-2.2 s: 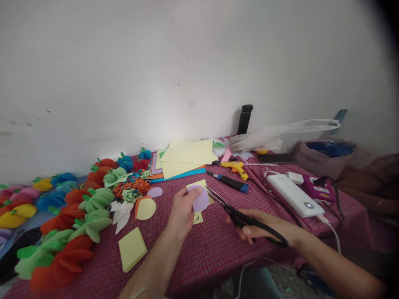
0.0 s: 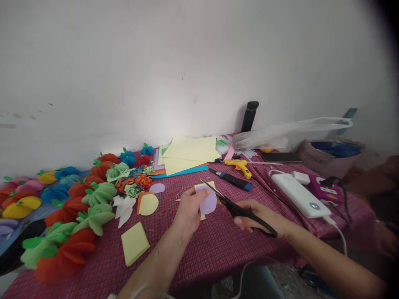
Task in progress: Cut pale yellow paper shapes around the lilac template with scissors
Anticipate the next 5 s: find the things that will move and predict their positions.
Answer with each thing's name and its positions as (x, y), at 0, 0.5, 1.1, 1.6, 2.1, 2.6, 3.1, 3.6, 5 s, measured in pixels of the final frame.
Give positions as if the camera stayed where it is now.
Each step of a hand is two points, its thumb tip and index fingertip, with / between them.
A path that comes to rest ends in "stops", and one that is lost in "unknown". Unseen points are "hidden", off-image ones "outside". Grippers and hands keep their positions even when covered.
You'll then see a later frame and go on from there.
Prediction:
black-handled scissors: (234, 208) (238, 208) (240, 208) (243, 208) (247, 205) (249, 203) (252, 201) (252, 199) (227, 207)
lilac paper template: (208, 200) (209, 203) (212, 206) (213, 208) (214, 210) (215, 212) (216, 213) (216, 214) (204, 192)
pale yellow paper piece: (206, 185) (211, 189) (216, 192) (217, 195) (220, 199) (222, 201) (223, 201) (223, 201) hidden
left hand: (212, 191)/(211, 190) (214, 193)/(214, 193) (219, 199)/(218, 197) (219, 200)/(219, 198) (220, 203)/(220, 201) (222, 205)/(223, 204) (223, 207)/(223, 206) (223, 209)/(223, 207) (202, 182)/(204, 183)
right hand: (235, 221)/(235, 223) (242, 223)/(241, 224) (244, 223)/(240, 221) (247, 222)/(249, 222) (250, 220)/(244, 218) (255, 218)/(244, 215) (259, 216)/(242, 210) (258, 213)/(245, 207) (206, 188)/(210, 193)

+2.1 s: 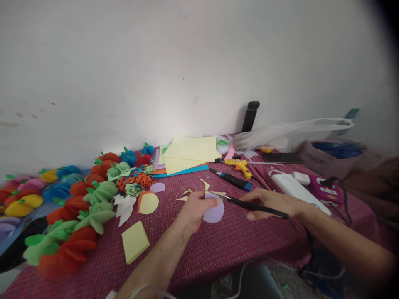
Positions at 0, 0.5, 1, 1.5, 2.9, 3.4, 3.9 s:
black-handled scissors: (246, 205) (249, 203) (252, 201) (252, 199) (227, 207) stops
lilac paper template: (214, 209) (215, 211) (216, 212) (216, 213) (204, 191) (205, 184) (209, 180)
pale yellow paper piece: (220, 199) (222, 200) (223, 200) (223, 200) hidden (199, 186) (200, 183)
left hand: (220, 202)/(220, 201) (222, 205)/(223, 203) (223, 206)/(223, 206) (223, 208)/(223, 207) (202, 181)/(204, 182) (200, 179)/(206, 180) (198, 181)/(199, 184)
right hand: (250, 219)/(243, 217) (254, 217)/(244, 215) (258, 216)/(242, 210) (258, 212)/(245, 207) (206, 188)/(210, 193) (210, 181)/(213, 190) (213, 176)/(214, 184)

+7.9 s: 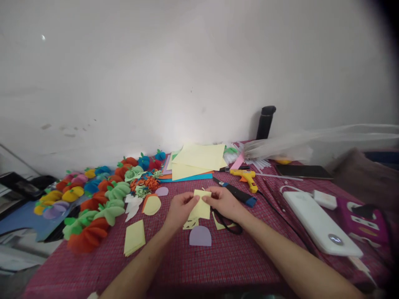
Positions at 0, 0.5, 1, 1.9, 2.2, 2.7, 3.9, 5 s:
lilac paper template: (200, 237) (198, 237) (196, 236) (197, 203) (198, 197) (200, 194) (202, 199) (203, 202)
pale yellow paper square: (201, 204) (194, 193) (193, 194) (191, 193) (199, 198) (200, 198) (202, 197) (203, 200)
left hand: (198, 197)/(201, 198) (188, 191)/(193, 192) (189, 192)/(194, 196) (187, 191)/(193, 191) (196, 196)/(202, 197) (195, 196)/(202, 201) (203, 202)/(205, 202) (202, 201)/(207, 205)
right hand: (203, 196)/(202, 196) (203, 240)/(198, 226) (201, 248)/(194, 229) (204, 210)/(201, 208) (205, 203)/(201, 200) (206, 203)/(201, 199) (206, 194)/(207, 197) (206, 197)/(208, 198)

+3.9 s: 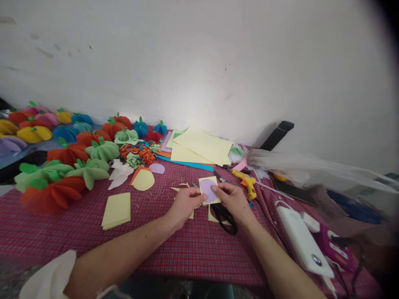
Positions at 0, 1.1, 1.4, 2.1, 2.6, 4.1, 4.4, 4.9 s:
lilac paper template: (209, 191) (210, 195) (210, 194) (211, 195) (211, 196) (212, 199) (211, 204) (212, 207)
pale yellow paper square: (209, 189) (210, 193) (210, 193) (211, 194) (211, 194) (213, 197) (212, 204) (213, 206)
left hand: (210, 195)/(210, 195) (209, 194)/(211, 199) (210, 193)/(212, 199) (209, 192)/(213, 196) (209, 192)/(212, 198) (212, 196)/(209, 204) (213, 201)/(209, 208) (212, 207)/(208, 212)
right hand: (214, 187)/(212, 190) (214, 191)/(214, 192) (214, 189)/(217, 193) (214, 190)/(215, 194) (213, 191)/(215, 194) (213, 195)/(215, 186) (211, 200)/(212, 188) (213, 205)/(212, 191)

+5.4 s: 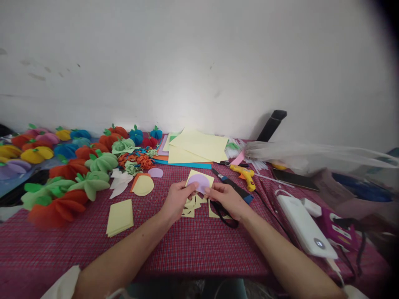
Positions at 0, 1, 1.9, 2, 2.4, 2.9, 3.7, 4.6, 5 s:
black-handled scissors: (221, 212) (221, 212) (221, 212) (221, 212) (221, 212) (221, 212) (216, 202) (199, 205) (195, 204)
lilac paper template: (199, 183) (201, 191) (201, 191) (200, 192) (199, 193) (196, 188) (182, 176) (173, 171) (173, 172)
pale yellow paper square: (200, 181) (202, 189) (202, 189) (201, 190) (200, 190) (194, 184) (182, 173) (170, 169) (169, 170)
left hand: (198, 184)/(196, 193) (203, 188)/(204, 194) (204, 191)/(205, 195) (204, 193)/(206, 194) (204, 194)/(205, 192) (200, 187)/(200, 185) (187, 174)/(188, 171) (175, 168)/(175, 166) (176, 169)/(176, 168)
right hand: (206, 189)/(205, 195) (207, 196)/(209, 205) (206, 196)/(208, 205) (206, 198)/(209, 206) (204, 200)/(208, 208) (207, 196)/(209, 204) (224, 212)/(218, 197) (200, 220)/(194, 198) (196, 220)/(191, 199)

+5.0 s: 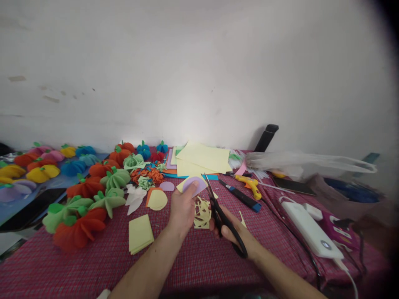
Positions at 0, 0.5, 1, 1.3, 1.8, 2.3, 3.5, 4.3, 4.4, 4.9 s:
black-handled scissors: (219, 213) (218, 212) (217, 210) (218, 211) (222, 212) (226, 213) (229, 213) (240, 213) (241, 214) (252, 216)
lilac paper template: (195, 185) (195, 186) (195, 186) (196, 186) (197, 187) (199, 188) (204, 194) (208, 197) (209, 198) (213, 203)
pale yellow paper square: (191, 184) (192, 184) (192, 184) (192, 185) (194, 184) (195, 185) (201, 191) (205, 194) (206, 194) (210, 198)
left hand: (198, 183)/(196, 181) (199, 184)/(198, 181) (200, 184)/(198, 182) (200, 185)/(198, 181) (201, 185)/(200, 181) (202, 186)/(202, 182) (209, 190)/(211, 189) (214, 195)/(215, 192) (214, 196)/(215, 193) (218, 202)/(219, 200)
right hand: (223, 229)/(211, 210) (219, 226)/(211, 210) (219, 226)/(210, 211) (219, 225)/(210, 211) (223, 226)/(213, 213) (228, 226)/(218, 213) (232, 225)/(222, 219) (244, 227)/(232, 219) (246, 228)/(235, 222) (256, 232)/(239, 217)

